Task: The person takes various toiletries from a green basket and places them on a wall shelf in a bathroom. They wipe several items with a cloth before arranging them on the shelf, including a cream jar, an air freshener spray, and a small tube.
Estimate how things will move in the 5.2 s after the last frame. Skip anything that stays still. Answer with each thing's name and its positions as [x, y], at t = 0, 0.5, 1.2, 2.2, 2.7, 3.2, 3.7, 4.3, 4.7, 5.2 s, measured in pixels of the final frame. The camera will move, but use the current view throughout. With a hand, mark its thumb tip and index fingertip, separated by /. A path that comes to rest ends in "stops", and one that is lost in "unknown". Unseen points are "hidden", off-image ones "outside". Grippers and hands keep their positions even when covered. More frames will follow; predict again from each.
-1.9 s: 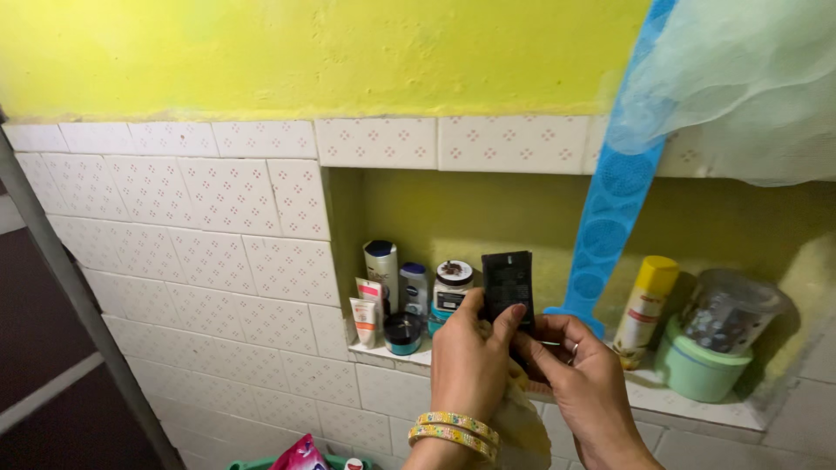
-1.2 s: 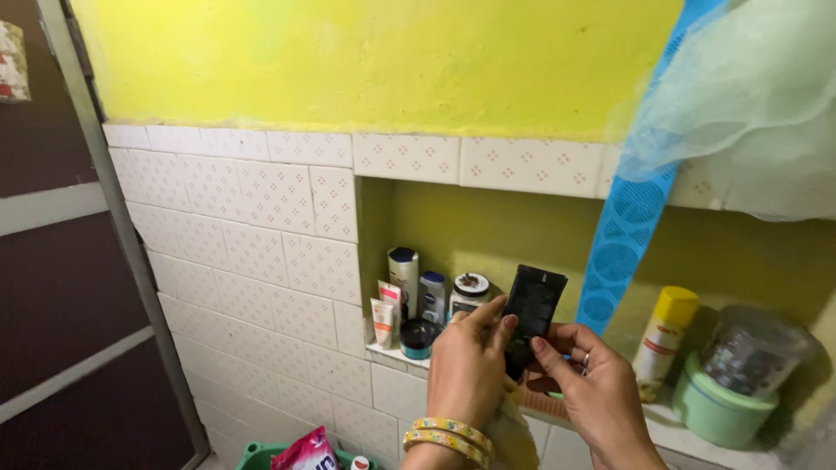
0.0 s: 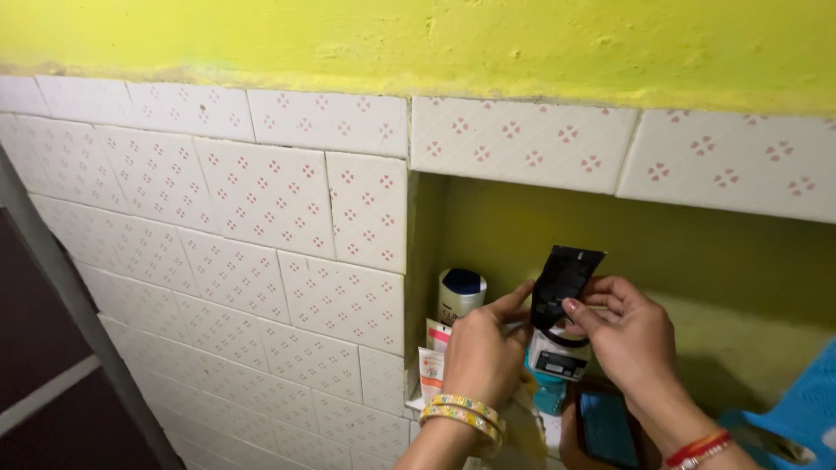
black tube: [564, 287] [521, 324] [485, 358] [495, 348] [491, 347] [490, 346] [476, 338] [476, 338] [476, 338] hidden
yellow cloth: [520, 428] [499, 438] [476, 464] [465, 452] [466, 456] [477, 462] outside outside outside outside
left hand: [526, 327]/[531, 281] [496, 342]/[501, 317] [470, 372]/[466, 352] [483, 361]/[482, 353] [482, 364]/[477, 347] [468, 365]/[464, 358] [460, 370]/[456, 363] [396, 401]/[394, 394] [310, 414]/[305, 413] outside
right hand: [568, 299]/[575, 292] [533, 333]/[538, 330] [496, 362]/[504, 354] [510, 328]/[503, 307] [507, 338]/[507, 329] [505, 342]/[507, 329] [501, 333]/[502, 307] [425, 387]/[424, 376] [329, 431]/[328, 414] outside

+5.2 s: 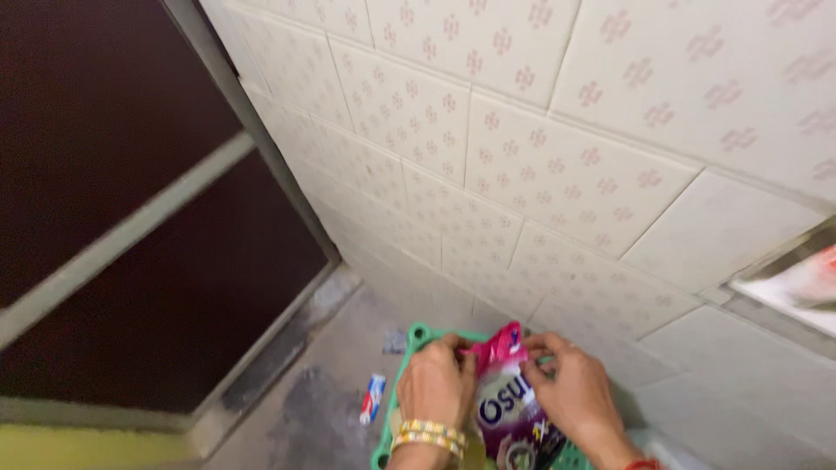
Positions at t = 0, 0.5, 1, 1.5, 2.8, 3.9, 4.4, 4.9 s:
yellow cloth: [470, 446] [463, 455] [456, 459] [439, 441] [405, 453] [392, 433] [394, 431] [411, 429]
pink Osun detergent packet: [507, 398] [504, 406] [505, 404] [494, 379] [415, 383] [418, 394] stops
pink Osun detergent packet: hidden hidden hidden hidden [484, 403] [485, 398] [504, 401] [500, 397]
left hand: [472, 352]/[467, 348] [484, 399]/[457, 383] [470, 395]/[464, 389] [462, 394]/[464, 379] [410, 400]/[368, 361] [452, 404]/[451, 384] [434, 387]/[444, 378] [454, 373]/[460, 367]
right hand: [526, 364]/[527, 342] [524, 394]/[539, 367] [533, 374]/[546, 370] [527, 353]/[536, 353] [489, 363]/[495, 349] [493, 358]/[500, 359] [540, 363]/[543, 371] [522, 359]/[532, 348]

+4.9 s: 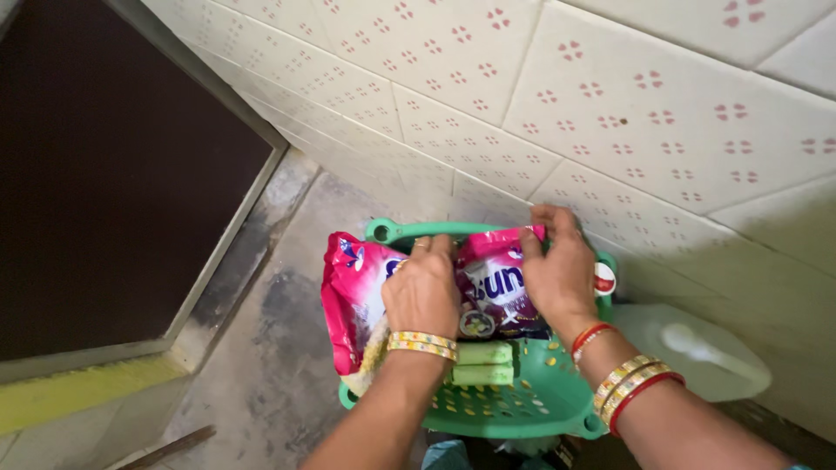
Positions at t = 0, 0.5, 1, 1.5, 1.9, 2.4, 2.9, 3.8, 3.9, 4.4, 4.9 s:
yellow cloth: [368, 363] [405, 385] [405, 385] [405, 385] [405, 385] [405, 385] [494, 374] hidden hidden hidden hidden
pink Osun detergent packet: [498, 282] [506, 261] [506, 261] [506, 261] [506, 261] [506, 261] [506, 261] [506, 261] [506, 261] hidden hidden
green soap bar pack: [483, 363] [483, 363] [498, 340] [452, 264] [467, 264] [472, 280] [472, 280] hidden hidden hidden hidden
clear bottle with white and red cap: [601, 279] [601, 279] [601, 279] [601, 279] [589, 289] [577, 299] [627, 286] hidden hidden hidden hidden
left hand: [435, 262]/[443, 253] [485, 361]/[483, 340] [505, 373]/[473, 311] [465, 283]/[427, 263] [476, 279]/[462, 271] [532, 310]/[530, 303] [596, 329]/[569, 251] outside outside outside unknown
right hand: [526, 230]/[538, 214] [500, 311]/[503, 305] [503, 282]/[505, 278] [471, 266]/[483, 251] [542, 265]/[545, 248] [579, 303]/[573, 275] [605, 245]/[618, 245] unknown

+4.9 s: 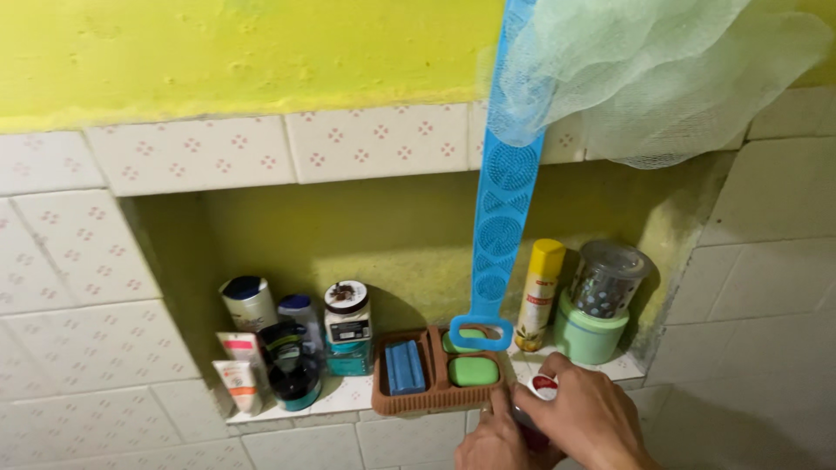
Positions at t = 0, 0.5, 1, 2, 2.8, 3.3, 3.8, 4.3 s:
clear bottle with white and red cap: [537, 413] [544, 350] [517, 327] [496, 320] [506, 313] [520, 318] [510, 309] hidden
left hand: [549, 453]/[494, 380] [546, 389]/[502, 345] [533, 367]/[490, 345] [520, 349]/[479, 316] [548, 361]/[528, 347] [565, 354]/[542, 331] [487, 333]/[490, 319] [544, 85]/[530, 76]
right hand: [516, 391]/[547, 384] [535, 334]/[555, 322] [514, 317]/[523, 303] [498, 312]/[492, 298] [518, 304]/[506, 294] [529, 313]/[525, 299] [500, 327]/[505, 310] [525, 173]/[543, 168]

